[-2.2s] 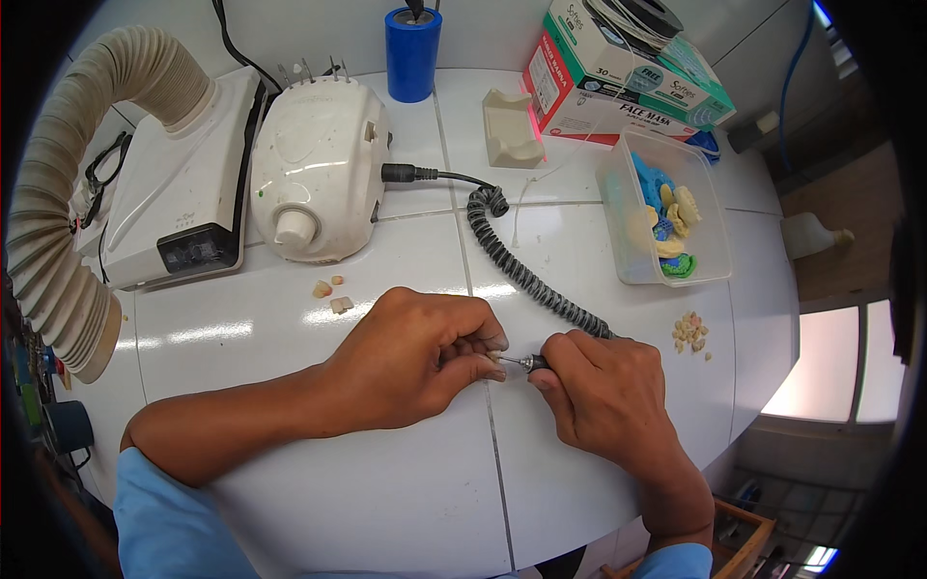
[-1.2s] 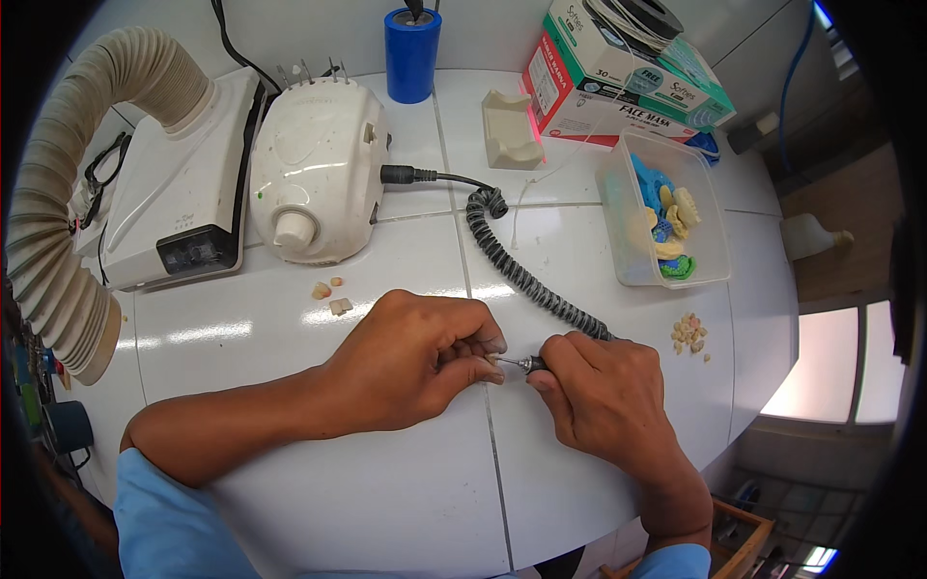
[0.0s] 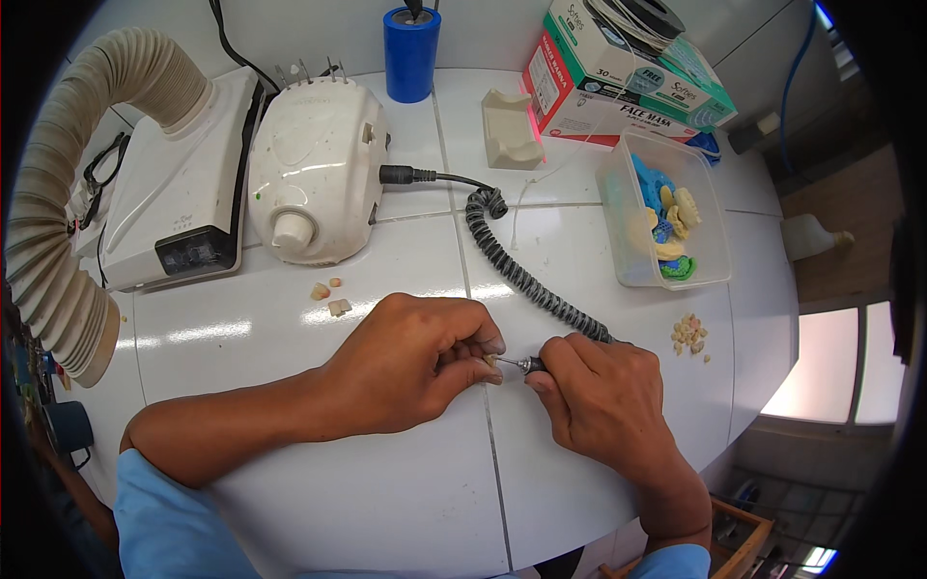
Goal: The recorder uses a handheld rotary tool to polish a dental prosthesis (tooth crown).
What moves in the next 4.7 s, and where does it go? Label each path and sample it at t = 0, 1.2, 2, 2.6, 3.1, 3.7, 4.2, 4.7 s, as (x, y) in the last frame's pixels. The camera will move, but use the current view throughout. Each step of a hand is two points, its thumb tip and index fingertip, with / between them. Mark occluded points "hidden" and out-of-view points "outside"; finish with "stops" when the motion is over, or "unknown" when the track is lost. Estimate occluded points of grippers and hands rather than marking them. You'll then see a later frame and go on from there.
rotary handpiece with coiled cord: (533, 365) (533, 365) (532, 366) (533, 368) (533, 369) (553, 365) (534, 376) (530, 378)
right hand: (525, 375)/(562, 376) (526, 376)/(561, 376) (522, 379)/(561, 379) (523, 379)/(562, 379) (524, 379)/(561, 377) (539, 375)/(569, 367) (528, 390)/(542, 369) (527, 395)/(536, 372)

